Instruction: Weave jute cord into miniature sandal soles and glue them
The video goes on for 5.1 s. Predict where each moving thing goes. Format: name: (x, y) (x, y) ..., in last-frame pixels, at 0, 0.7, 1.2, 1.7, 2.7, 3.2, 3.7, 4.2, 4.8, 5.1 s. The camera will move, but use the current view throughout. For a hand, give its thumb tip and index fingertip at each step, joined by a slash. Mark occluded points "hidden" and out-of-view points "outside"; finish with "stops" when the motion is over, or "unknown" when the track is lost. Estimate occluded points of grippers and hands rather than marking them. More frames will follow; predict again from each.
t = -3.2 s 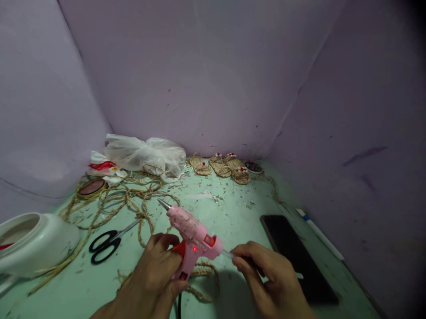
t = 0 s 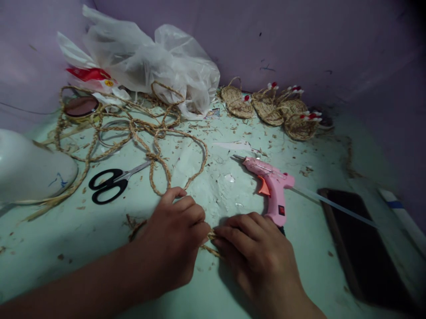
black smartphone: (365, 248) (365, 248) (393, 276) outside stops
braided jute cord: (211, 237) (222, 234) (226, 235) (225, 238) (212, 237) (211, 233) (227, 236) (229, 231) (232, 234) (233, 235)
left hand: (200, 236)/(205, 241) (207, 231)/(213, 237) (209, 229)/(214, 235) (205, 232)/(209, 238) (208, 237)/(208, 240) (201, 232)/(205, 233) (211, 236)/(217, 242) (208, 242)/(216, 249) (210, 242)/(216, 247) (206, 243)/(216, 245)
right hand: (223, 236)/(215, 235) (382, 276)/outside unknown

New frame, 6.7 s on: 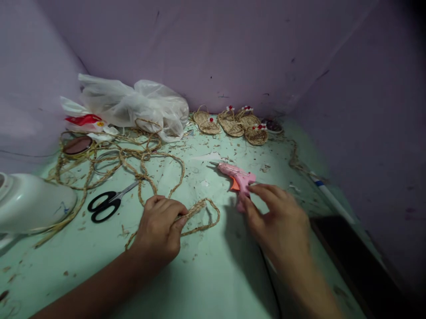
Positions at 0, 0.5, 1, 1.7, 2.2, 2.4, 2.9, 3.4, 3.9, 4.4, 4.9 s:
pink hot glue gun: (241, 179) (240, 179) (240, 179) (234, 179) (231, 183) (231, 184) (231, 184) (231, 184) (229, 186) (260, 201) (257, 219)
translucent glue stick: (286, 191) (283, 193) (263, 186) (275, 183) (280, 184) (278, 189) (278, 189) (261, 185) (273, 183) (335, 199) (332, 211)
braided jute cord: (196, 209) (199, 215) (196, 212) (198, 214) stops
left hand: (182, 217)/(186, 220) (184, 218)/(191, 223) (178, 214)/(186, 216) (174, 218)/(187, 216) (176, 217)/(188, 218) (176, 217)/(189, 219) (178, 218)/(189, 219) (175, 217)/(186, 217) stops
right hand: (237, 198)/(237, 193) (214, 212)/(210, 212) (269, 183)/(262, 190) (235, 193)/(239, 197) (236, 196)/(238, 199) (225, 217)/(210, 217) (222, 223)/(210, 220) (262, 178)/(263, 191) (232, 198)/(234, 198) (256, 221)/(247, 222) (258, 234)/(250, 237)

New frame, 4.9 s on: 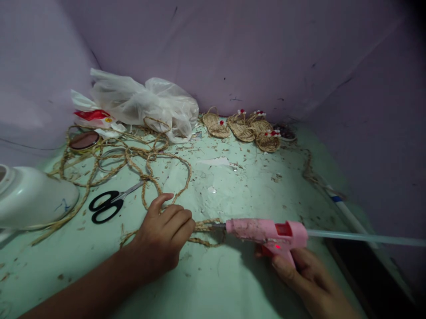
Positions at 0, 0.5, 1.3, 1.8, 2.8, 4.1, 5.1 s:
pink hot glue gun: (273, 237) (265, 236) (273, 240) (277, 242) (277, 240) (270, 246) (253, 185)
translucent glue stick: (366, 237) (361, 237) (388, 249) (417, 259) outside outside (300, 186)
braided jute cord: (204, 227) (204, 228) (205, 227) (203, 223) (207, 218) (207, 219) (204, 230)
left hand: (179, 225)/(193, 226) (179, 226)/(192, 227) (181, 223)/(194, 226) (184, 221)/(193, 224) (193, 225)/(195, 227) (193, 225)/(197, 229) (180, 234)/(196, 232)
right hand: (271, 252)/(260, 254) (265, 251)/(262, 264) (272, 256)/(267, 264) (272, 256)/(271, 269) (269, 254)/(265, 264) (269, 261)/(265, 275) (256, 191)/(254, 200)

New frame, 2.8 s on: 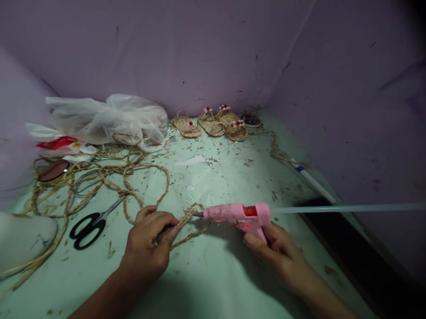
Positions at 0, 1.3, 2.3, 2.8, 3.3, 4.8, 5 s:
pink hot glue gun: (243, 218) (240, 225) (227, 175) (239, 175) (232, 178) (230, 183) (230, 183)
translucent glue stick: (346, 208) (340, 209) (268, 165) (279, 166) (273, 167) (274, 172) (274, 172)
braided jute cord: (187, 216) (187, 217) (187, 227) (188, 227) (189, 224) (191, 229) (192, 228)
left hand: (175, 226)/(177, 227) (174, 226)/(178, 229) (165, 238)/(179, 232) (166, 235)/(179, 236) (166, 237)/(180, 235) (172, 242)/(181, 238) (171, 242)/(182, 236)
right hand: (240, 232)/(241, 242) (240, 238)/(243, 252) (228, 180)/(231, 189) (241, 183)/(240, 189) (237, 188)/(237, 187) (199, 235)/(191, 201) (208, 226)/(199, 211)

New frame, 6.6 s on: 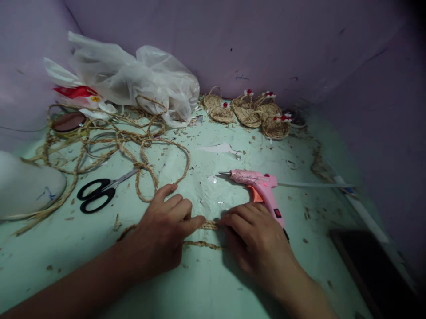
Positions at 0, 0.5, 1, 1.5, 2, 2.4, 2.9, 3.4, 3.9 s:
braided jute cord: (210, 225) (209, 221) (209, 220) (213, 217) (212, 221) (207, 224) (206, 225) (202, 228) (213, 226)
left hand: (179, 230)/(203, 224) (182, 225)/(204, 219) (193, 220)/(201, 219) (194, 220)/(201, 219) (197, 225)/(205, 225) (194, 226)/(204, 225) (198, 227)/(201, 228) (204, 234)/(202, 229) (209, 250)/(208, 251)
right hand: (231, 232)/(218, 228) (233, 229)/(220, 229) (227, 223)/(223, 224) (229, 225)/(230, 224) (226, 227)/(214, 215) (223, 229)/(211, 217) (222, 231)/(211, 216) (222, 231)/(208, 222) (222, 223)/(214, 226)

